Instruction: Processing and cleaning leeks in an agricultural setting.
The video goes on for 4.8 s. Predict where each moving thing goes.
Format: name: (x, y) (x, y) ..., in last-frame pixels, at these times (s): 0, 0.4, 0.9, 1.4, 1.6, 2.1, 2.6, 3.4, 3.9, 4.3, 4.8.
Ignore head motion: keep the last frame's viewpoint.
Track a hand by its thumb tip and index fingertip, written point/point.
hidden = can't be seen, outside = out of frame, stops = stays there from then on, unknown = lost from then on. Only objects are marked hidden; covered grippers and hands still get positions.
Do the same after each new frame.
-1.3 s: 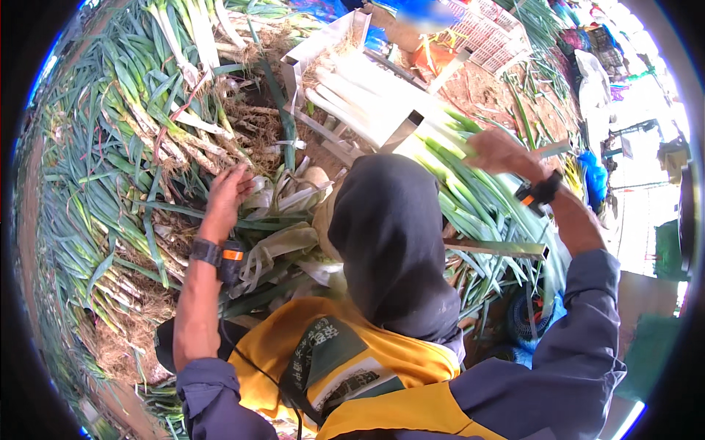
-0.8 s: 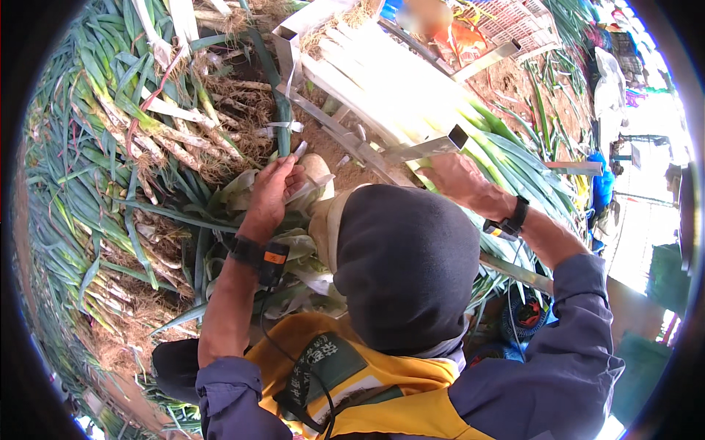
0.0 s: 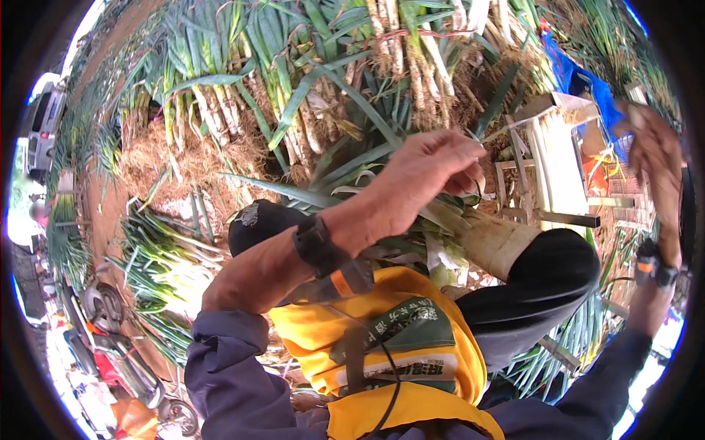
leek with green leaves and soiled stalk: hidden (327, 88) (320, 88) (367, 74) (402, 78) (455, 102) (366, 81) (344, 102) (310, 76) (320, 63) (382, 59)
left hand: (483, 146)/(491, 158) (463, 138)/(476, 150) (440, 115)/(453, 129) (346, 64)/(352, 69) (319, 72)/(336, 80) (361, 18)/(371, 21) (312, 1)/outside outside (230, 8)/(225, 3) (231, 18)/outside (342, 8)/outside
right hand: (648, 148)/(640, 115) (336, 124)/(346, 131) (326, 123)/(340, 126) (442, 133)/(444, 120) (519, 164)/(510, 153) (542, 263)/(542, 244) (385, 88)/(400, 76) (344, 125)/(355, 113) (437, 238)/(438, 228) (347, 82)/(353, 59) (377, 45)/(379, 34)

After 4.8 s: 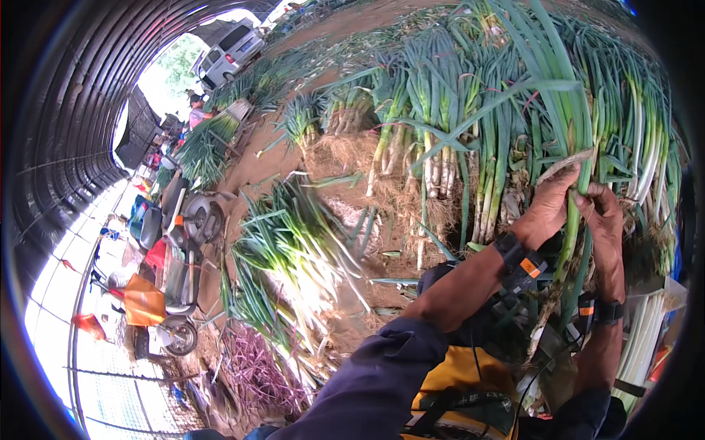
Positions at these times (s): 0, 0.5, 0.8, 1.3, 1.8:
leek with green leaves and soiled stalk: (574, 207) (569, 206) (556, 215) (530, 196) (508, 210)
left hand: (574, 162)/(581, 155) (571, 193)/(572, 174) (566, 155)/(558, 136) (530, 128)/(525, 120) (510, 126)/(497, 114)
right hand: (579, 198)/(582, 189) (572, 207)/(576, 202) (569, 209)/(573, 208) (565, 289)/(567, 291) (535, 343)/(540, 334)

